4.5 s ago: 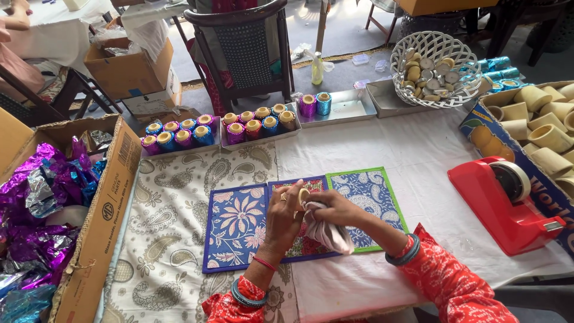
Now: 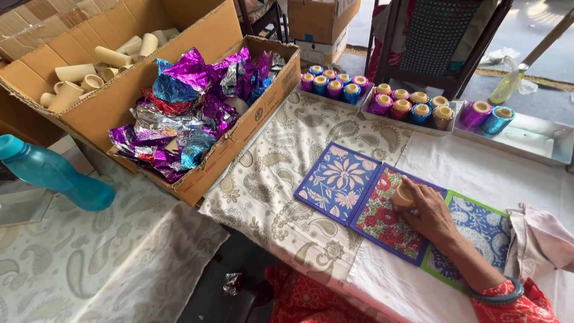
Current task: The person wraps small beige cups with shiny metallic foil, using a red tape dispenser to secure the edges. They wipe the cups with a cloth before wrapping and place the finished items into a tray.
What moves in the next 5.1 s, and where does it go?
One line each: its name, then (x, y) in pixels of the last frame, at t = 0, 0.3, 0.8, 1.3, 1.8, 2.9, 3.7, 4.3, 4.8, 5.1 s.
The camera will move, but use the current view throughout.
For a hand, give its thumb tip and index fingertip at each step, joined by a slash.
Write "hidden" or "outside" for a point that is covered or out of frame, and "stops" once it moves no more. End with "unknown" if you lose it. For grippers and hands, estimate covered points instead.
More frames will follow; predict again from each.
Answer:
beige cup: (404, 195) (406, 194) (420, 205) stops
left hand: outside/(274, 319) (272, 305)/(275, 288) (386, 180)/(393, 176) (400, 170)/(407, 175) (398, 181)/(402, 182) (409, 185)/(413, 182) (402, 186)/(406, 182) (404, 188)/(409, 183) (407, 189)/(411, 186) (411, 189)/(414, 186)
right hand: (399, 211)/(405, 177) (405, 207)/(413, 176) (453, 239)/(468, 207) outside outside outside outside outside outside outside

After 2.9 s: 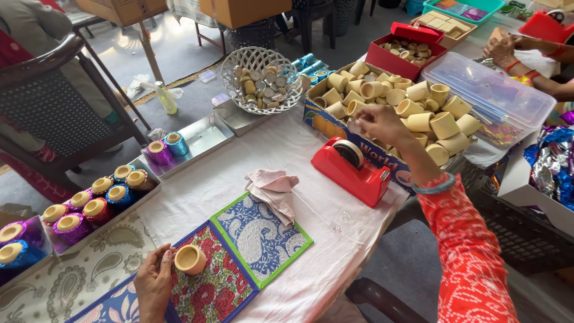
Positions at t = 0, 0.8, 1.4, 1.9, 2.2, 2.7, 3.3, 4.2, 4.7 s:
pale pink cloth: (274, 192) (274, 192) (274, 192) (274, 192) (274, 192) (274, 192) (274, 192) (240, 264) (230, 260)
small round beige lid: hidden hidden hidden hidden hidden (236, 149) (228, 237) hidden hidden
left hand: (168, 254)/(168, 245) (168, 256)/(167, 247) (171, 254)/(170, 245) (174, 252)/(174, 245) (175, 251)/(174, 244) (159, 248)/(160, 241) (235, 244)/(228, 226) (233, 251)/(225, 247) (226, 251)/(228, 245)
right hand: (357, 122)/(353, 117) (295, 87)/(295, 78) (262, 89)/(262, 86) (251, 84)/(255, 72) (256, 85)/(257, 79) (238, 153)/(237, 145) (250, 241)/(233, 216) (227, 251)/(208, 244) (231, 255)/(216, 242)

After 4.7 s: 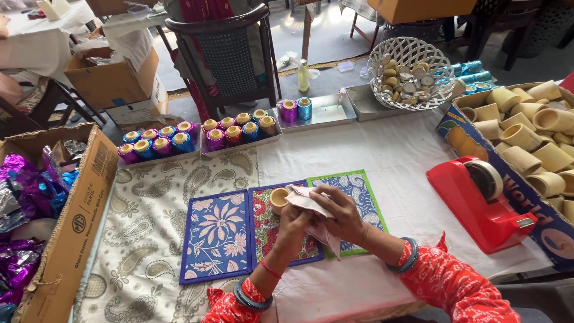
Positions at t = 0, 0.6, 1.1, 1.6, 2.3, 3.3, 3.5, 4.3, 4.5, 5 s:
pale pink cloth: (316, 212) (328, 219) (326, 216) (326, 226) (325, 231) (325, 228) stops
small round beige lid: hidden (318, 194) (313, 203) (319, 199) hidden hidden hidden (311, 201) stops
left hand: (312, 206)/(316, 203) (323, 208)/(317, 205) (322, 210)/(311, 197) (318, 210)/(313, 190) (313, 203)/(309, 193) (308, 202)/(318, 209) (309, 201)/(316, 206) (302, 199)/(313, 188) stops
right hand: (318, 209)/(311, 192) (322, 196)/(317, 183) (329, 194)/(324, 188) (319, 201)/(314, 194) (317, 211)/(308, 192) (315, 215)/(310, 192) (309, 216)/(312, 194) (326, 205)/(316, 193) (315, 213)/(307, 193) (319, 208)/(312, 193)

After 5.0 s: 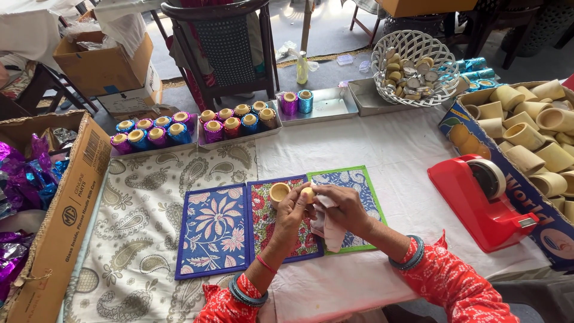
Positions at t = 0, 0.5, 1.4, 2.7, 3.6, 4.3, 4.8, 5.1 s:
pale pink cloth: (329, 223) (328, 212) (365, 180) stops
small round beige lid: (309, 194) (319, 201) (324, 186) hidden hidden hidden hidden hidden
left hand: (306, 195)/(310, 182) (308, 197)/(318, 205) (306, 197)/(299, 178) (157, 175)/(157, 172) outside outside outside outside
right hand: (321, 203)/(314, 188) (323, 200)/(315, 188) (320, 195)/(318, 180) (306, 174)/(305, 169) (306, 181)/(305, 174) stops

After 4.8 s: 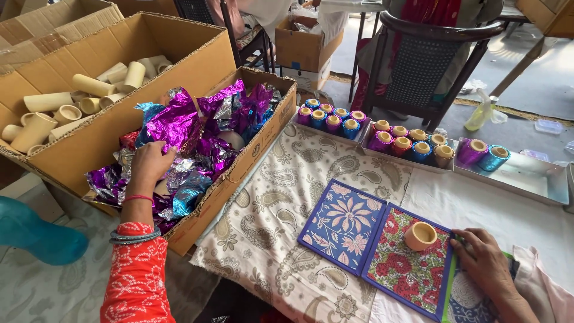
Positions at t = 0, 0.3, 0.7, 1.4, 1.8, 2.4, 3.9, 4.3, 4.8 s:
red foil sheet: (129, 140) (129, 140) (129, 140) (129, 140) (129, 140) (129, 140) (129, 140) (129, 140) (233, 120)
purple foil sheet: (174, 121) (180, 117) (182, 114) (186, 125) (186, 125) (186, 125) (186, 125) (186, 125) (163, 145)
left hand: (175, 147)/(164, 142) (187, 140)/(183, 135) (188, 146)/(181, 144) (221, 156)/(221, 156) (215, 135)/(216, 135) (260, 140)/(251, 144) (234, 168)/(228, 155) (204, 181)/(202, 171) (163, 154)/(148, 126)
right hand: (453, 243)/(453, 232) (453, 243)/(453, 231) (454, 244)/(454, 233) (253, 170)/(250, 132) (267, 168)/(267, 138) (299, 222)/(287, 204) (257, 192)/(246, 170) (203, 161)/(195, 144) (225, 153)/(233, 156)

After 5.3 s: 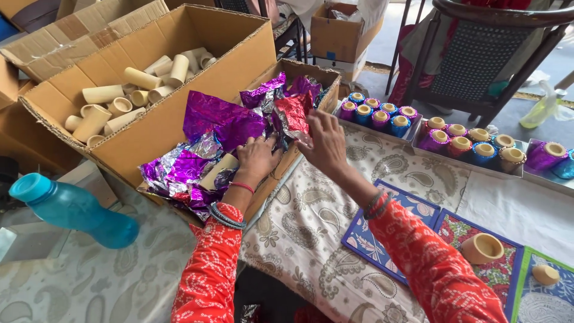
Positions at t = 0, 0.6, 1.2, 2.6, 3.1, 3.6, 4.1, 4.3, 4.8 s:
red foil sheet: (294, 117) (327, 122) (444, 176) (485, 229) (482, 243) (485, 241) (472, 231) (484, 225) (500, 249)
purple foil sheet: (221, 120) (224, 113) (231, 87) hidden (197, 120) (204, 107) (201, 130) (192, 139) (189, 103)
left hand: (282, 152)/(275, 136) (271, 140)/(268, 139) (267, 125)/(257, 119) (224, 137)/(220, 137) (222, 140)/(217, 137) (234, 122)/(218, 108) (231, 132)/(225, 132) (221, 138)/(218, 141) (215, 119)/(215, 116)
right hand: (298, 146)/(304, 126) (325, 141)/(327, 140) (435, 184)/(428, 178) (532, 260)/(529, 242) (533, 271)/(527, 249) (528, 269)/(525, 249) (520, 261)/(514, 243) (527, 261)/(522, 241) (533, 270)/(523, 250)

